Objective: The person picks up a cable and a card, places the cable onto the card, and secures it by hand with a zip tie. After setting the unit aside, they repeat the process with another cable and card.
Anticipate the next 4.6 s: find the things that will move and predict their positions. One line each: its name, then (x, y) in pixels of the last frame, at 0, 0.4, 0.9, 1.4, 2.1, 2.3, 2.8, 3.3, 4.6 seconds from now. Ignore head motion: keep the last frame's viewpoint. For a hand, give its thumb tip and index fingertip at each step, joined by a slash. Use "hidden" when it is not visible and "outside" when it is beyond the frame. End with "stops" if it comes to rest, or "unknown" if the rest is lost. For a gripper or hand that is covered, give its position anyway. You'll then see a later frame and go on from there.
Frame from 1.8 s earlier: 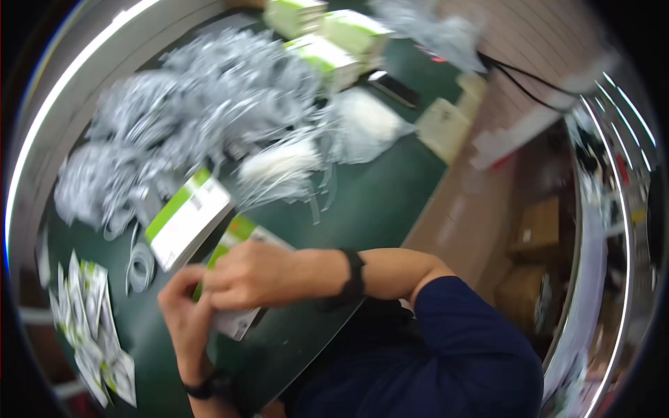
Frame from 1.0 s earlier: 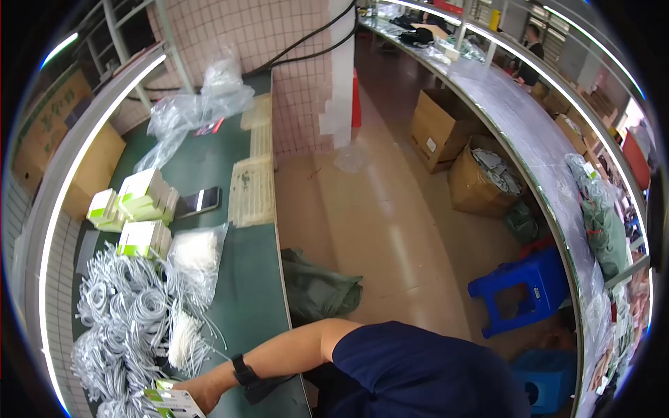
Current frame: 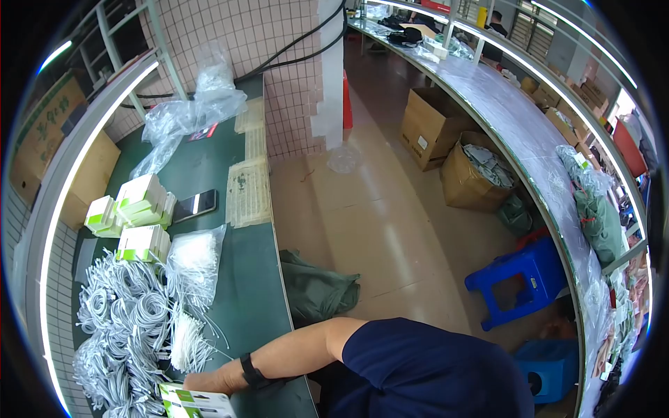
green and white packaging card: (197, 404) (228, 411) (226, 417) (215, 415) outside outside outside (188, 415) outside
coiled white USB cable: hidden (238, 417) outside outside outside outside outside outside outside
right hand: (199, 411)/(197, 399) (208, 409)/(209, 409) (210, 406)/(210, 406) (195, 400)/(197, 401) (183, 416)/(183, 414) (181, 417)/(184, 417) outside (189, 417)/(180, 410) outside

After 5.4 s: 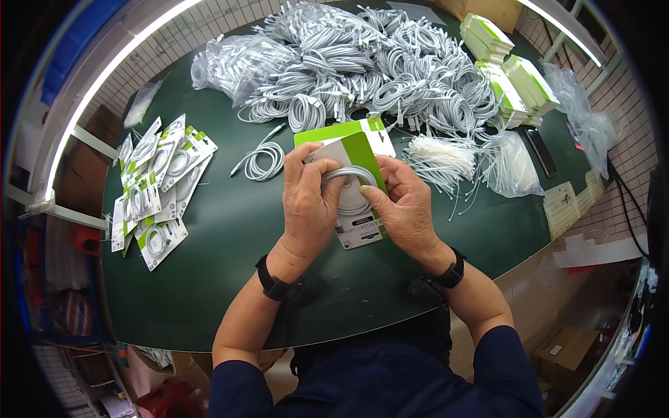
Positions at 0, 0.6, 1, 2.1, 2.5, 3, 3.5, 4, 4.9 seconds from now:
green and white packaging card: (351, 190) (348, 186) (347, 183) (351, 168) (338, 161) (337, 163) stops
white zip tie: hidden hidden hidden (416, 149) (400, 159) (399, 159) (407, 169) (418, 207) (401, 204)
left hand: (343, 174)/(333, 163) (340, 179)/(337, 164) (334, 172)/(331, 160) (345, 187)/(341, 162) (344, 187)/(345, 163) (346, 186)/(344, 164) (346, 189)/(345, 168) (351, 191)/(336, 183) (353, 197)/(341, 188)
right hand: (363, 189)/(368, 159) (374, 184)/(380, 155) (428, 173)/(429, 161) (419, 151)/(419, 150) (404, 160)/(406, 162) (402, 159)/(409, 161) (401, 169)/(403, 161) (393, 199)/(398, 191) (388, 197)/(385, 191)

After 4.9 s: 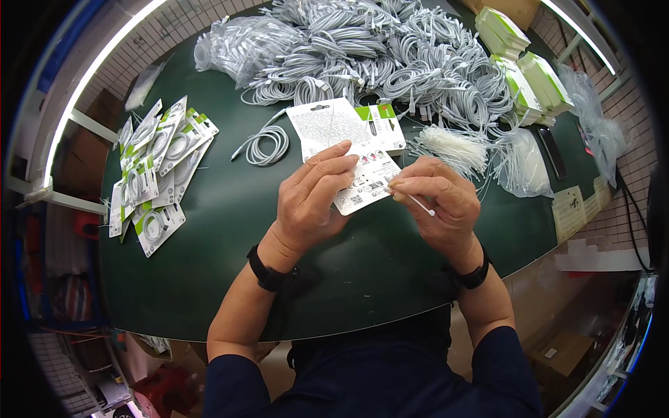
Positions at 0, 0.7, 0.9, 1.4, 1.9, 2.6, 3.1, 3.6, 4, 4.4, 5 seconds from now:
green and white packaging card: (343, 155) (402, 227) (406, 223) (361, 200) (365, 203) (362, 187) (363, 186) (366, 191) (374, 199) stops
coiled white USB cable: hidden hidden (407, 234) (366, 200) (367, 201) (370, 186) (371, 185) (371, 189) (375, 197) stops
white zip tie: hidden (386, 180) (390, 193) hidden hidden hidden hidden hidden hidden hidden hidden
white zip tie: (413, 199) (422, 201) (423, 197) (375, 189) (373, 184) (375, 200) (376, 201) (375, 208) (393, 170) (393, 172) (381, 187)
left hand: (360, 187)/(348, 178) (397, 227)/(388, 218) (402, 225)/(399, 221) (341, 163)/(351, 160) (352, 169)/(356, 158) (354, 174)/(357, 154) (354, 172)/(357, 153) (357, 175)/(358, 153) (367, 182)/(367, 157) stops
right hand: (399, 190)/(396, 184) (409, 222)/(405, 213) (415, 220)/(412, 214) (394, 191)/(391, 182) (377, 193)/(375, 186) (382, 211)/(383, 210) (378, 223)/(387, 220) (371, 216)/(384, 213) (387, 186)/(392, 179) (397, 188)/(388, 178) (392, 195)/(385, 186)

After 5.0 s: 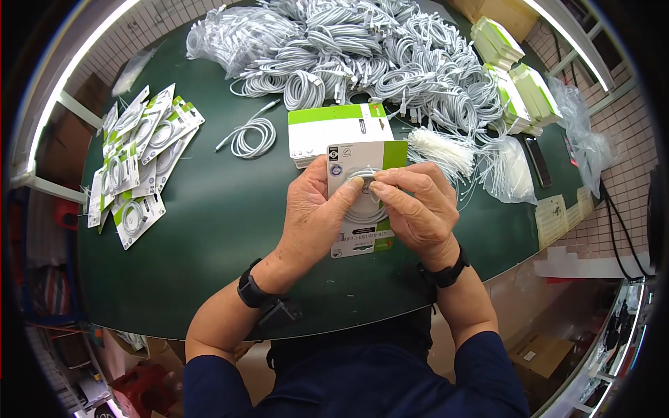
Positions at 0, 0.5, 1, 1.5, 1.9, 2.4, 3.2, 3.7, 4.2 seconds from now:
green and white packaging card: (365, 199) (365, 199) (367, 200) (367, 199) (365, 202) (386, 216) (388, 219) (384, 221) (373, 224)
coiled white USB cable: (365, 196) (365, 197) (367, 200) (367, 203) (368, 204) (387, 220) (389, 226) (386, 226) (375, 228)
white zip tie: (372, 184) (372, 187) (375, 191) (375, 193) (381, 188) (390, 214) (390, 221) (383, 211) (377, 174)
left hand: (360, 180)/(362, 156) (361, 181)/(362, 159) (365, 187)/(365, 164) (364, 191)/(365, 166) (367, 193)/(366, 167) (381, 211)/(382, 188) (383, 215)/(383, 192) (382, 213)/(382, 189) (381, 205)/(369, 194)
right hand: (383, 193)/(377, 184) (380, 191)/(379, 185) (381, 183)/(383, 181) (382, 189)/(382, 182) (392, 182)/(392, 169) (400, 177)/(394, 184) (398, 194)/(391, 196) (381, 171)/(396, 174) (378, 164)/(391, 168)

